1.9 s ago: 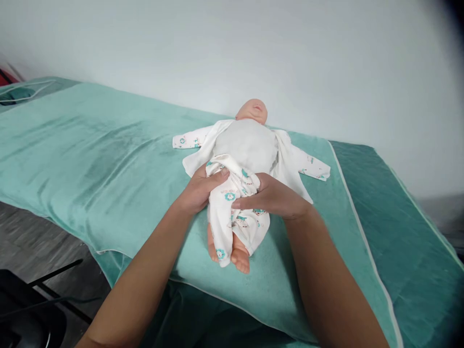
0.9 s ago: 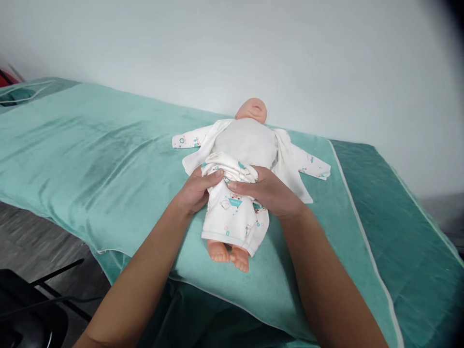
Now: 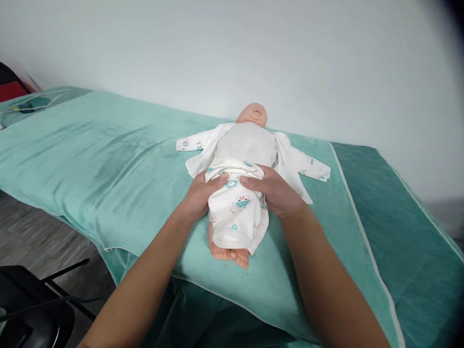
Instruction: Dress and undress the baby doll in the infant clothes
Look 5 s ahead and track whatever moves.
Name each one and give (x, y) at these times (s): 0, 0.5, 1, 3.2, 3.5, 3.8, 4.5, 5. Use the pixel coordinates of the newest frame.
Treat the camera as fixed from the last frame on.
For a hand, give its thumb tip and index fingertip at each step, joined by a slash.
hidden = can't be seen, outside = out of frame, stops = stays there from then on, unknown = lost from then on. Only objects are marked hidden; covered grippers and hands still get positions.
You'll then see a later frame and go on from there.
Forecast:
white printed baby pants: (236, 201) (236, 201) (239, 202) (230, 250) (235, 248) (232, 242) (229, 216) (229, 215)
left hand: (229, 174)/(236, 168) (225, 172)/(233, 167) (237, 192)/(239, 180) (205, 247)/(207, 249) (199, 234)/(203, 243) (198, 205)/(201, 209) (199, 186)/(193, 186) (206, 215)/(201, 229)
right hand: (240, 179)/(230, 171) (237, 178)/(228, 171) (246, 170)/(233, 166) unknown

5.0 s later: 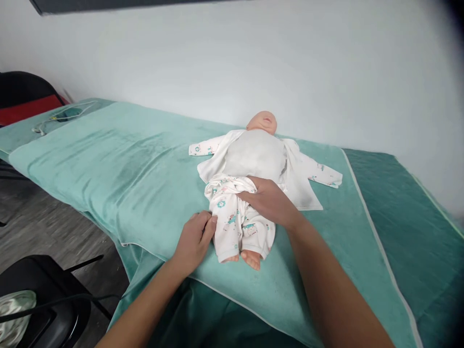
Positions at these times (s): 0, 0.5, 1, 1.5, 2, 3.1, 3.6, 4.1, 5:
white printed baby pants: (238, 217) (239, 216) (241, 216) (242, 216) (245, 212) (245, 201) (247, 202) (245, 196) (245, 197)
left hand: (217, 216)/(211, 229) (210, 206)/(209, 211) (222, 252)/(227, 249) (204, 191)/(208, 188) (230, 191)/(232, 188) (231, 154)/(233, 158) (235, 156)/(240, 161) (236, 158)/(239, 153) (230, 157)/(230, 151)
right hand: (239, 190)/(236, 192) (237, 197)/(239, 194) (251, 186)/(245, 182) (270, 198)/(269, 197) (276, 171)/(276, 172) (271, 189)/(276, 182) (271, 181)/(278, 172) (268, 175)/(273, 170) unknown

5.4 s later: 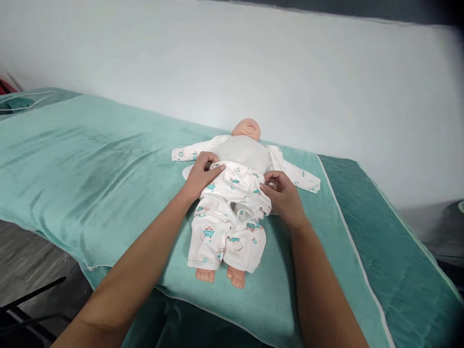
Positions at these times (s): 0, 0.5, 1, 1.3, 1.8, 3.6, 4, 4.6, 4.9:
left hand: (223, 166)/(219, 163) (213, 155)/(210, 159) (214, 161)/(212, 165) (221, 166)/(220, 164) (228, 173)/(227, 169) (224, 166)/(231, 168) (227, 163)/(233, 170) (224, 164)/(231, 165) (223, 162)/(232, 165)
right hand: (259, 184)/(265, 180) (259, 184)/(263, 193) (272, 169)/(271, 177) (270, 170)/(269, 176) (262, 185)/(266, 179) (261, 176)/(256, 175) (257, 178)/(257, 174) (254, 177)/(253, 165) (257, 174)/(256, 167)

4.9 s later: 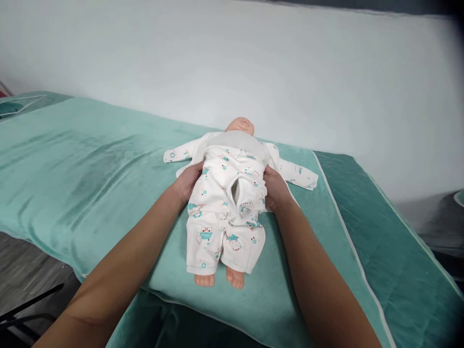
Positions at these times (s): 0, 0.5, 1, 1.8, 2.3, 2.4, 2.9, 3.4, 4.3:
white printed baby pants: (228, 207) (229, 207) (226, 212) (225, 213) (224, 216) (224, 216) (224, 215) (228, 206) (227, 202)
left hand: (216, 161)/(226, 164) (217, 162)/(220, 160) (211, 161)/(212, 158) (205, 165)/(205, 160) (215, 160)/(216, 157) (216, 163)/(216, 159) (217, 156)/(216, 156) (225, 141)/(222, 142) (222, 147)/(228, 141)

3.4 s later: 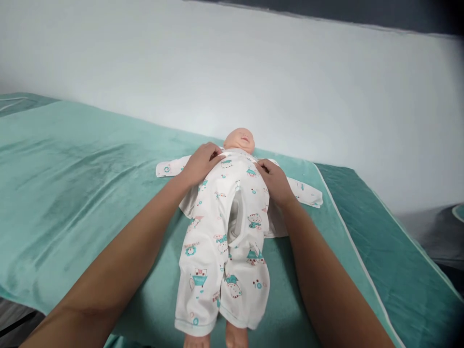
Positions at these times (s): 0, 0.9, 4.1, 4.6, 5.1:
white printed baby pants: (227, 230) (227, 224) (233, 226) (231, 223) (230, 220)
right hand: (254, 164)/(255, 170) (254, 164)/(244, 158) (256, 185)/(251, 179) unknown

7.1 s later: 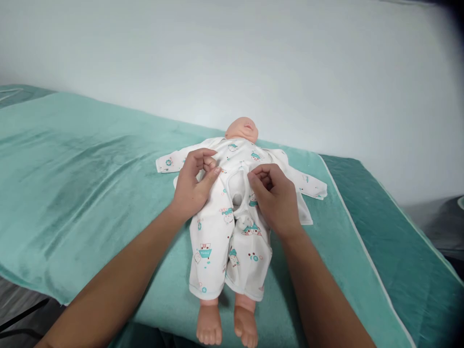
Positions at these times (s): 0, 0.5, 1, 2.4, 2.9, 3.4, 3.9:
white printed baby pants: (232, 217) (232, 216) (233, 217) (232, 215) (228, 220) (225, 231) (214, 259)
left hand: (222, 168)/(217, 155) (228, 174)/(234, 174) (230, 175)/(236, 178) (225, 139)/(226, 140) (189, 209)/(198, 199) (187, 281)/(189, 276) (164, 302)/(163, 296)
right hand: (252, 176)/(252, 177) (254, 178)/(246, 170) (251, 177)/(248, 179) (257, 143)/(256, 147) (237, 267)/(237, 238) (220, 281)/(219, 267) (216, 341)/(204, 340)

